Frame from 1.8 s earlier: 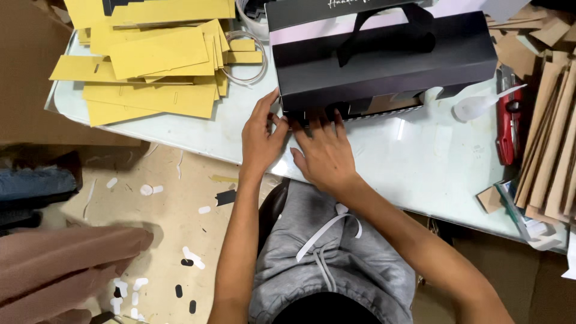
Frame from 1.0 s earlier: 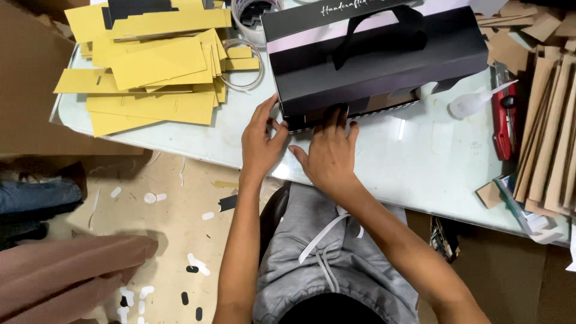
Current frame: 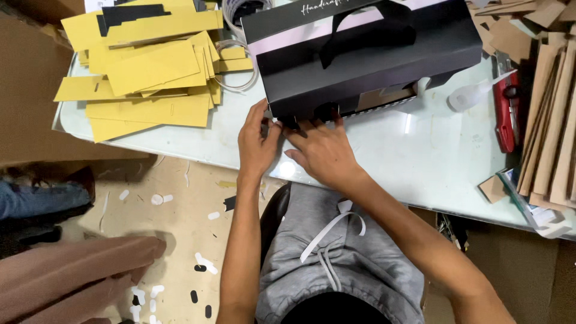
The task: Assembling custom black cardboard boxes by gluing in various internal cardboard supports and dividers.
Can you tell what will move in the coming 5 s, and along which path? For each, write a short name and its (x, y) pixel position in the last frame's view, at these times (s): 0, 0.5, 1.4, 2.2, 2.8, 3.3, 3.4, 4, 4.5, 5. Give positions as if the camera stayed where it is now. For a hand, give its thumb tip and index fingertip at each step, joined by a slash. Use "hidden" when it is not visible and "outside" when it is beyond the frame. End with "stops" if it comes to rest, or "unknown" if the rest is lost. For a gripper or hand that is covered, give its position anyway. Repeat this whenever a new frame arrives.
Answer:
left hand: (277, 125)/(275, 101) (276, 125)/(276, 103) (294, 119)/(277, 95) (299, 125)/(280, 103) (299, 125)/(281, 106) (298, 128)/(283, 103) (295, 127)/(283, 102) (293, 124)/(279, 103) (289, 122)/(277, 100) (290, 119)/(278, 96)
right hand: (285, 151)/(289, 137) (288, 151)/(290, 140) (295, 151)/(305, 142) (292, 140)/(318, 141) (295, 147)/(321, 150) (294, 141)/(322, 126) (295, 143)/(325, 122) (291, 166)/(296, 133) (293, 149)/(303, 128) (296, 157)/(305, 122)

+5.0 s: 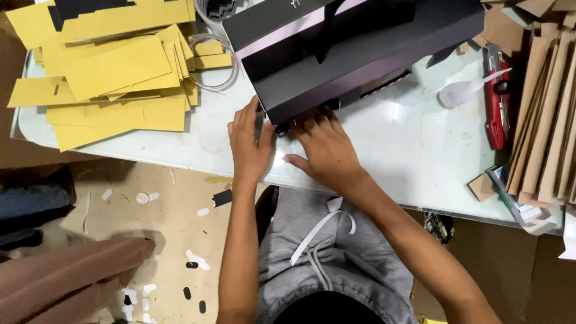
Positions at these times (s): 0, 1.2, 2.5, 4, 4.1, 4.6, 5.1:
black cardboard box with handle: (356, 50) (328, 75) stops
small translucent glue bottle: (458, 93) (464, 102) (385, 141) (387, 143) (384, 142) (418, 140) (410, 143)
left hand: (273, 120)/(259, 96) (248, 132)/(250, 122) (272, 144)/(255, 114) (274, 142)/(259, 115) (274, 142)/(258, 115) (274, 143)/(260, 118) (275, 137)/(260, 118)
right hand: (281, 161)/(290, 123) (449, 107)/(458, 93) (370, 142)/(379, 133) (370, 138)/(381, 132) (369, 138)/(380, 131) (404, 136)/(418, 131) (397, 139)/(411, 135)

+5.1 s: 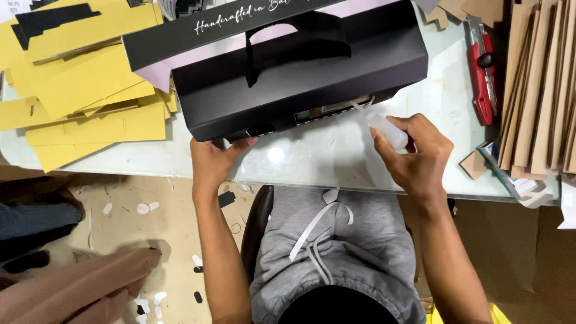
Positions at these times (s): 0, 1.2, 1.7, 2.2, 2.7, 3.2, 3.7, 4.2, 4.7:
small translucent glue bottle: (388, 131) (448, 35) (452, 42) (442, 41) stops
left hand: (255, 138)/(238, 120) (252, 137)/(229, 113) (258, 144)/(239, 118) (96, 103)/(74, 80) outside outside outside outside outside
right hand: (377, 128)/(391, 122) (429, 42)/(453, 28) (422, 60)/(484, 21) (425, 67)/(480, 33) (432, 63)/(473, 33) (435, 76)/(474, 33) (425, 71)/(475, 29) (425, 66)/(474, 27) (432, 71)/(474, 32)

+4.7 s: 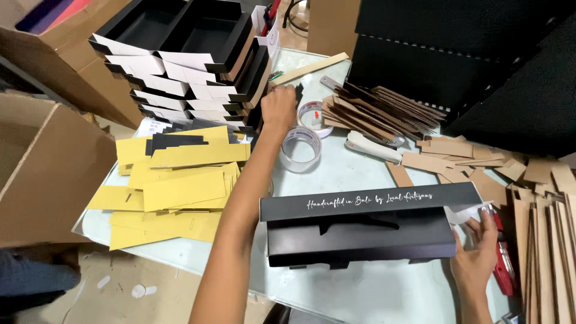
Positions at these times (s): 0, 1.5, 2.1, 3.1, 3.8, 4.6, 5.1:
small black tabbed cardboard insert with white back: (295, 95) (387, 311) (382, 307) (381, 301) (423, 313) (408, 304) (409, 298)
left hand: (287, 100)/(288, 93) (368, 322)/(371, 318) (366, 316)/(365, 319) (366, 316)/(343, 290) outside/(401, 322) (394, 307)/(392, 309) (407, 309)/(387, 262)
right hand: (453, 231)/(486, 211) outside (397, 322)/(394, 323) (391, 313)/(419, 267) outside/(434, 314) (416, 317)/(415, 313) (407, 304)/(443, 265)

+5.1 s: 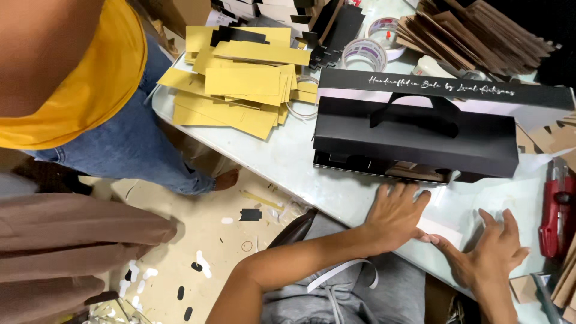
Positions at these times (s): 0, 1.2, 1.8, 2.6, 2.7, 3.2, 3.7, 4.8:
small black tabbed cardboard insert with white back: (438, 233) (461, 265) (428, 245) (412, 205) (416, 208) (401, 206) (410, 202) (414, 230)
left hand: (434, 240)/(427, 196) (459, 269)/(451, 267) (442, 248)/(442, 248) (429, 224)/(418, 199) (444, 243)/(439, 232) (432, 233)/(422, 230) (421, 234)/(415, 225) (433, 248)/(427, 235)
right hand: (434, 238)/(486, 215) (483, 255)/(503, 249) (453, 247)/(451, 242) (441, 248)/(443, 238) (455, 249)/(458, 241) (435, 250)/(444, 251) (436, 250)/(451, 247) (445, 244)/(452, 238)

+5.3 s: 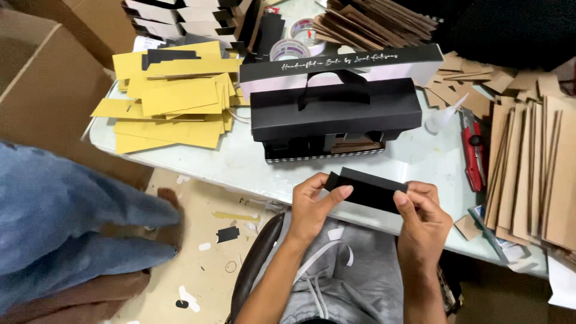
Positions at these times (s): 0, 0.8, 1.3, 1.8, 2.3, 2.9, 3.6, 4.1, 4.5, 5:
small black tabbed cardboard insert with white back: (367, 190) (358, 185) (365, 181) (364, 185) (366, 192) (365, 203) (375, 169) (373, 155) (368, 144) (367, 145)
left hand: (348, 187)/(342, 188) (336, 188)/(328, 189) (333, 184)/(323, 165) (340, 188)/(343, 198) (372, 211)/(357, 167) (357, 215)/(363, 190) (358, 186)/(360, 159) (355, 170)/(354, 154) (345, 162)/(348, 150) (342, 154)/(345, 149)
right hand: (397, 195)/(398, 197) (400, 198)/(392, 194) (395, 198)/(393, 189) (386, 198)/(380, 200) (379, 200)/(374, 205) (367, 218)/(376, 186) (406, 148)/(404, 134) (399, 146)/(394, 119) (397, 140)/(387, 115) (396, 136)/(383, 112)

